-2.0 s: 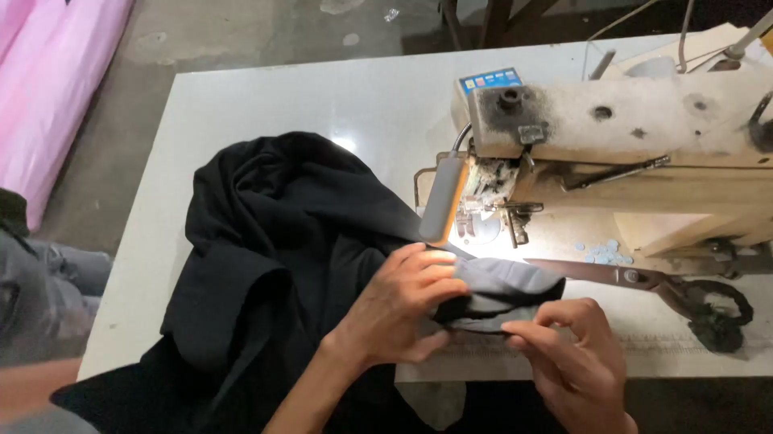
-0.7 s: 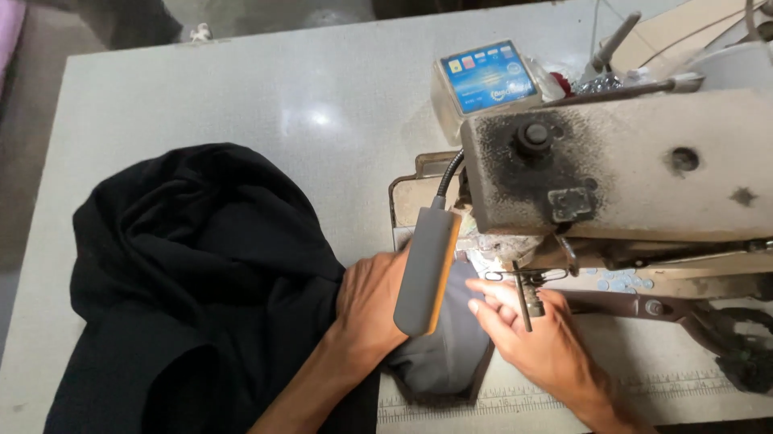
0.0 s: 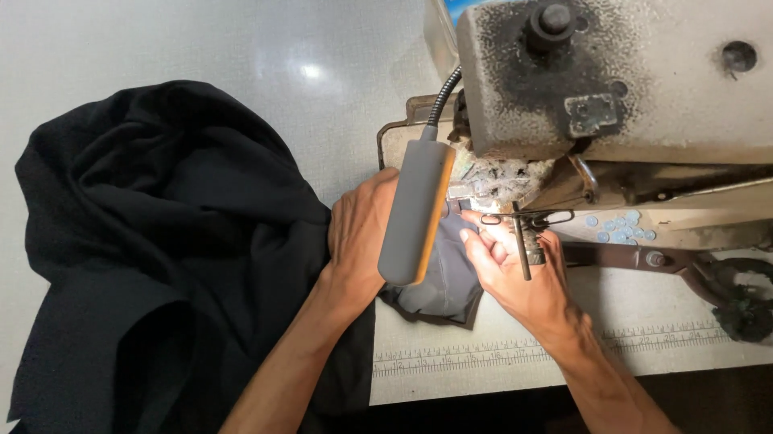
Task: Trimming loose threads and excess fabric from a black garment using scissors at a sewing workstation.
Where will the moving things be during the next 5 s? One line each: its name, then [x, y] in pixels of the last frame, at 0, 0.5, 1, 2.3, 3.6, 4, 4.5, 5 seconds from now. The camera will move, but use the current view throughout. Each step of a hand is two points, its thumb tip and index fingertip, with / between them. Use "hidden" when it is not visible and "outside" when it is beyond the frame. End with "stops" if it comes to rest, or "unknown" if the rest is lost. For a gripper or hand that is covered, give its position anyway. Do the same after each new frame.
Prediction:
left hand: [416, 206]/[410, 218] [407, 200]/[404, 219] [416, 200]/[404, 210] [395, 200]/[398, 211] [380, 189]/[399, 192] [384, 187]/[402, 191] [410, 177]/[412, 172] [407, 178]/[407, 179]
right hand: [470, 234]/[469, 225] [474, 246]/[466, 233] [493, 271]/[455, 266] [483, 271]/[453, 266] [482, 261]/[451, 258] [479, 259]/[449, 252] [468, 257]/[438, 252] [467, 260]/[440, 251]

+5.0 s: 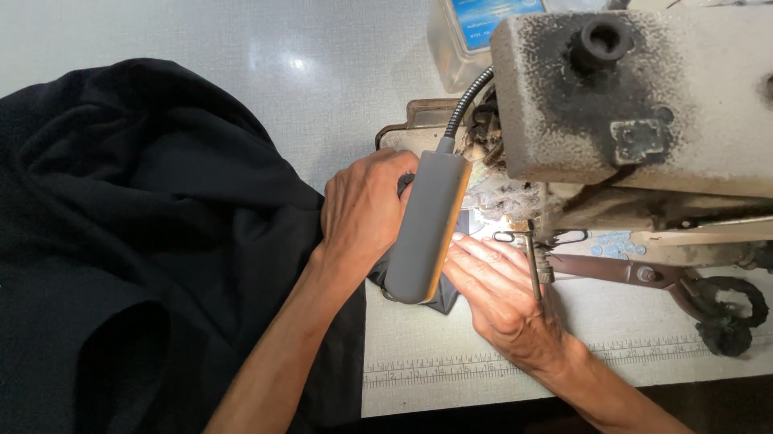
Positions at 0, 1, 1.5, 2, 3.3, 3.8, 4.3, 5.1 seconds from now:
left hand: [407, 182]/[408, 183] [399, 183]/[396, 197] [372, 196]/[386, 199] [398, 190]/[399, 202] [394, 200]/[392, 208] [392, 202]/[390, 208] [368, 205]/[382, 206] [391, 210]/[391, 209]
right hand: [468, 270]/[441, 259] [468, 275]/[444, 266] [472, 280]/[446, 270] [477, 282]/[447, 274] [479, 288]/[446, 282] [478, 290]/[447, 285] [474, 294]/[447, 287] [487, 290]/[464, 285]

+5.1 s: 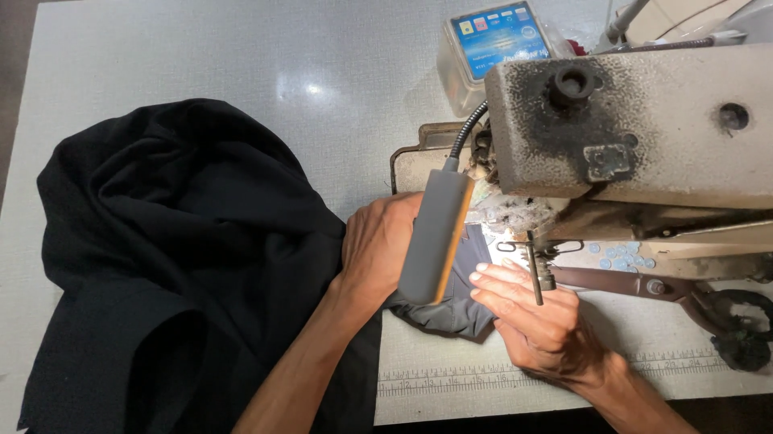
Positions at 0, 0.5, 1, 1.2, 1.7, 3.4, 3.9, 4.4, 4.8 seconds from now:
black garment: [217, 274] [214, 272] [213, 274] [213, 274] [212, 275] [213, 281] [220, 288] [111, 314] [88, 381]
left hand: [404, 227]/[404, 225] [392, 222]/[402, 226] [416, 212]/[416, 220] [420, 212]/[417, 213] [424, 209]/[423, 204] [429, 192]/[419, 200] [426, 203]/[422, 219] [264, 176]/[250, 168] [315, 293]/[325, 286]
right hand: [495, 301]/[474, 296] [496, 299]/[468, 294] [488, 296]/[465, 292] [485, 294]/[463, 290] [483, 292]/[461, 286] unknown

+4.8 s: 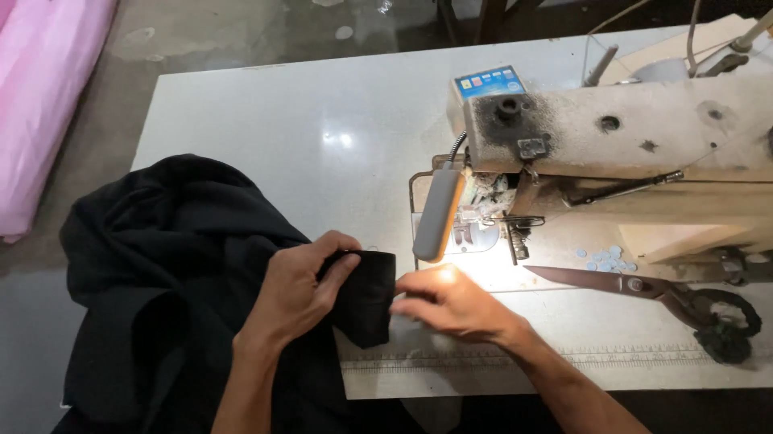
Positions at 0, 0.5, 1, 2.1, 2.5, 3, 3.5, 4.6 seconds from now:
black garment: [208, 295] [211, 301] [243, 304] [267, 295] [259, 291] [249, 297] [237, 285] [239, 295]
left hand: [354, 256]/[362, 251] [374, 224]/[367, 224] [423, 308]/[419, 291] [444, 328]/[441, 327] [411, 314]/[400, 324] [428, 307]/[420, 308] [414, 315]/[414, 313] [437, 316]/[426, 308]
right hand: [397, 300]/[402, 300] [428, 254]/[420, 266] [452, 312]/[452, 248] [485, 289]/[478, 309] [487, 293]/[475, 302] [460, 326]/[480, 349] [437, 316]/[421, 312] [448, 312]/[458, 280]

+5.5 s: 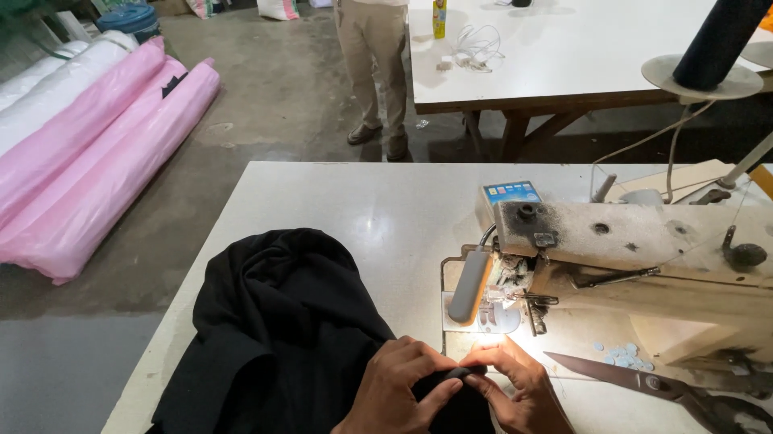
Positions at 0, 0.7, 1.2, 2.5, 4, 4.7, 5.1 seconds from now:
black garment: [290, 338] [289, 334] [294, 345] [299, 356] [302, 350] stops
large tailor's scissors: [676, 392] [676, 392] [676, 392] outside outside stops
left hand: [460, 382]/[456, 367] [460, 376]/[456, 374] [438, 348]/[434, 340] [457, 383]/[454, 376] [450, 380]/[457, 379] stops
right hand: [468, 376]/[464, 364] [469, 374]/[470, 374] [583, 380]/[584, 355] outside [490, 424]/outside [491, 426]/outside [486, 422]/outside

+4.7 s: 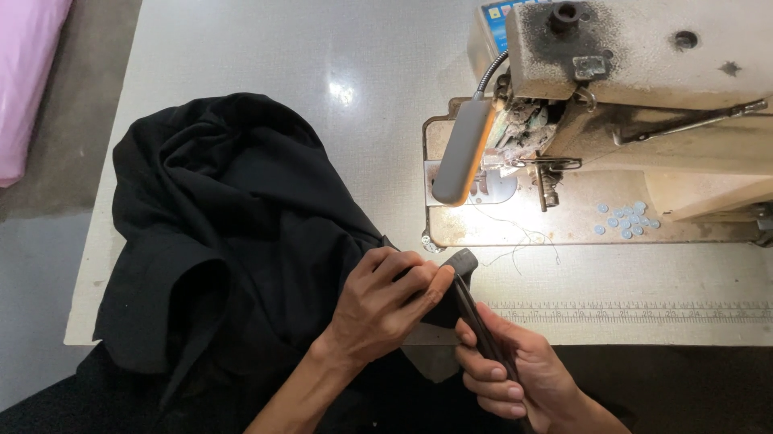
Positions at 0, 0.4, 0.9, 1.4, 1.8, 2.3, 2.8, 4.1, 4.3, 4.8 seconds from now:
black garment: [244, 253] [244, 253] [247, 257] [261, 232] stops
large tailor's scissors: [488, 346] [484, 346] [487, 352] [525, 323] [513, 305] [505, 305] [507, 308] [503, 314] stops
left hand: [438, 272]/[450, 269] [438, 277]/[450, 273] [440, 253]/[446, 254] [470, 227]/[471, 220] [466, 227]/[461, 228] [471, 232]/[475, 230] [472, 243]/[479, 243] [468, 253]/[470, 242] [464, 254]/[469, 244] [456, 247]/[465, 250]
right hand: [482, 303]/[469, 340] [476, 302]/[467, 346] [495, 326]/[477, 367] [509, 312]/[502, 327] [502, 283]/[489, 311] [494, 280]/[482, 307] [496, 278]/[485, 308] [496, 292]/[484, 319] stops

